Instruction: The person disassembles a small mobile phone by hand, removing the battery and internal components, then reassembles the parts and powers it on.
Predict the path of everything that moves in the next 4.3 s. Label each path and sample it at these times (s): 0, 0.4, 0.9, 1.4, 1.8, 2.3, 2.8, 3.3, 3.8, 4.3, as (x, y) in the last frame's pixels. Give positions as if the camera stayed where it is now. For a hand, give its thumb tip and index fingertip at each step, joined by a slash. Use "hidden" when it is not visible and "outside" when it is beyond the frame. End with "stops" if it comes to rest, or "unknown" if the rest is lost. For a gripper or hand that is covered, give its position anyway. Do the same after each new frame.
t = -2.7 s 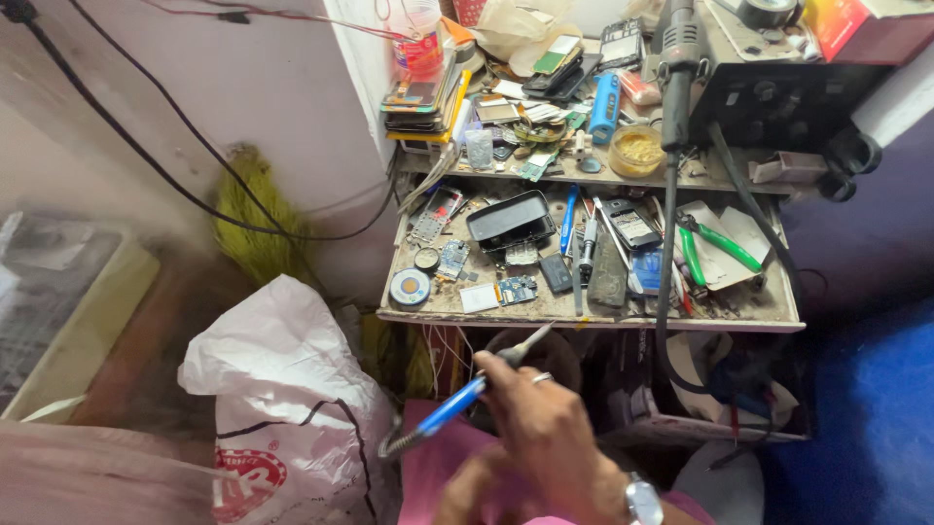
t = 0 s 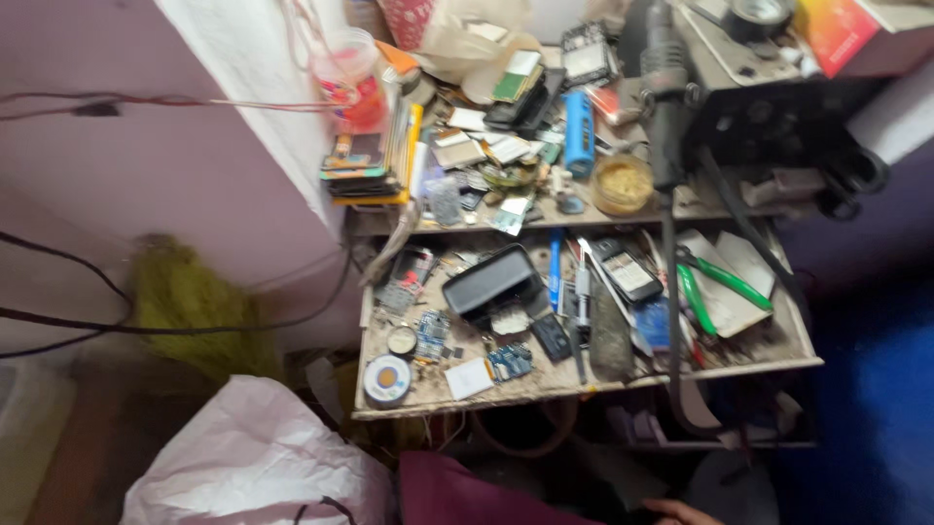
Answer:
phone circuit board with attached screen: (489, 370) (489, 370) (571, 404) (569, 406) (552, 367) (579, 421) (589, 431) (598, 452) (607, 463) (613, 469)
black phone battery: (552, 337) (552, 337) (606, 393) (604, 390) (639, 375) (654, 434) (600, 436) (609, 468) (614, 481) (620, 484)
left hand: (343, 270)/(336, 258) (386, 346)/(383, 320) (579, 434)/(577, 410) (587, 437)/(584, 410) (563, 382)/(560, 372) (581, 440)/(578, 415) (593, 480)/(592, 456) (597, 504)/(605, 476) (603, 520)/(611, 488) outside/(619, 494)

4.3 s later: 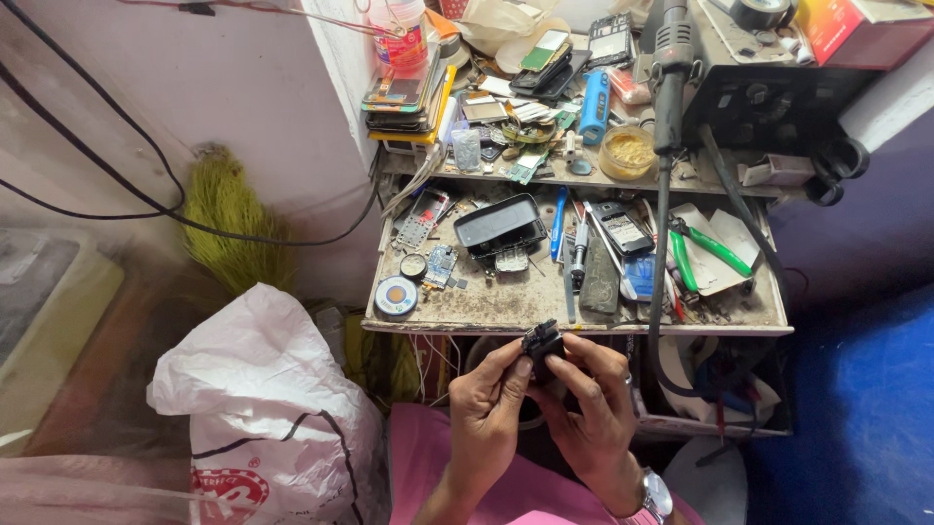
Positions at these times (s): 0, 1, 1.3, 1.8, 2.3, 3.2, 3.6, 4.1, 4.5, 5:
phone circuit board with attached screen: (539, 337) (540, 341) (542, 342) (539, 331) (536, 341) (523, 316) (517, 318) (504, 290) stops
left hand: (529, 366)/(536, 337) (536, 370)/(525, 326) (536, 373)/(527, 332) (542, 360)/(553, 343) (521, 379)/(522, 360) (522, 335)/(518, 300) (515, 329)/(511, 301) (503, 302)/(499, 276) stops
right hand: (530, 381)/(553, 356) (525, 389)/(551, 367) (527, 389)/(551, 368) (602, 329)/(562, 350) (553, 351)/(545, 363) (537, 333)/(525, 335) (537, 331)/(522, 330) (528, 299)/(513, 302) stops

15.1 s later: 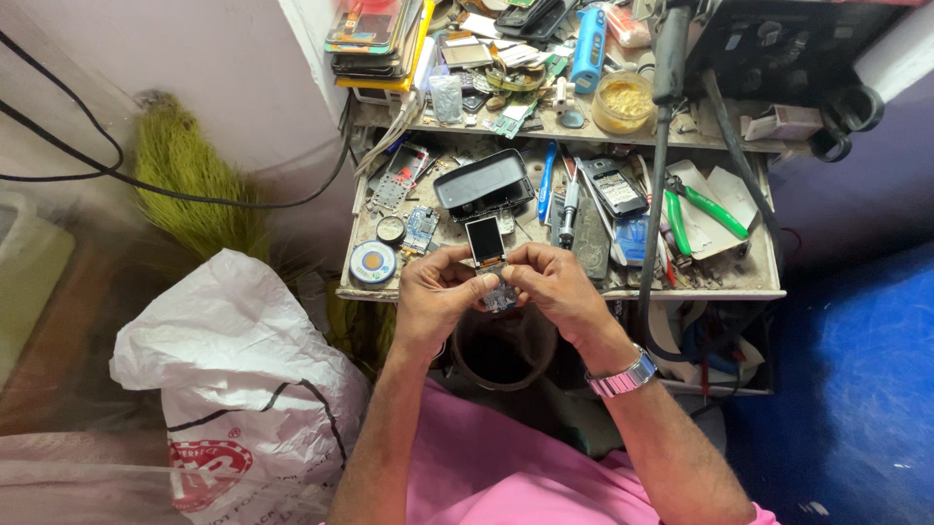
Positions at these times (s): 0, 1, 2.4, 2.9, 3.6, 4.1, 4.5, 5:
phone circuit board with attached screen: (492, 262) (489, 260) (491, 264) (489, 262) (505, 252) (507, 275) (503, 276) (505, 289)
black phone battery: hidden hidden hidden hidden (527, 242) (512, 271) (514, 286) (518, 287)
left hand: (492, 279)/(488, 247) (490, 276)/(485, 246) (492, 278)/(487, 248) (489, 276)/(484, 245) (480, 253)/(473, 250) (511, 278)/(510, 257) (514, 295)/(513, 259) (517, 308)/(513, 275)
right hand: (506, 270)/(502, 266) (513, 271)/(499, 265) (506, 270)/(499, 267) (507, 267)/(498, 261) (521, 263)/(520, 243) (520, 301)/(531, 241) (517, 323)/(524, 272) (521, 324)/(531, 283)

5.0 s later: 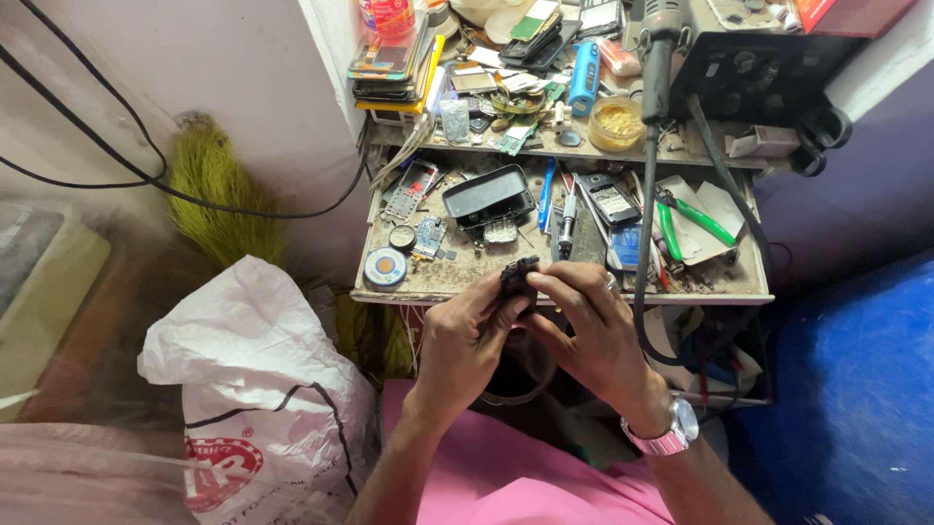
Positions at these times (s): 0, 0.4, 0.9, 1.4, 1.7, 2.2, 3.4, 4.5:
phone circuit board with attached screen: (512, 283) (513, 284) (528, 301) (559, 354) (587, 371) (623, 369) (622, 352) (617, 354)
left hand: (523, 300)/(520, 270) (519, 299)/(516, 279) (536, 314)/(527, 285) (553, 332)/(565, 304) (567, 348)/(580, 304) (591, 347)/(596, 304) (592, 340)/(584, 304) (595, 340)/(582, 310)
right hand: (526, 318)/(536, 275) (523, 322)/(529, 278) (516, 347)/(552, 283) (557, 385)/(590, 306) (590, 402)/(607, 313) (637, 379)/(621, 299) (606, 344)/(598, 294) (611, 330)/(603, 300)

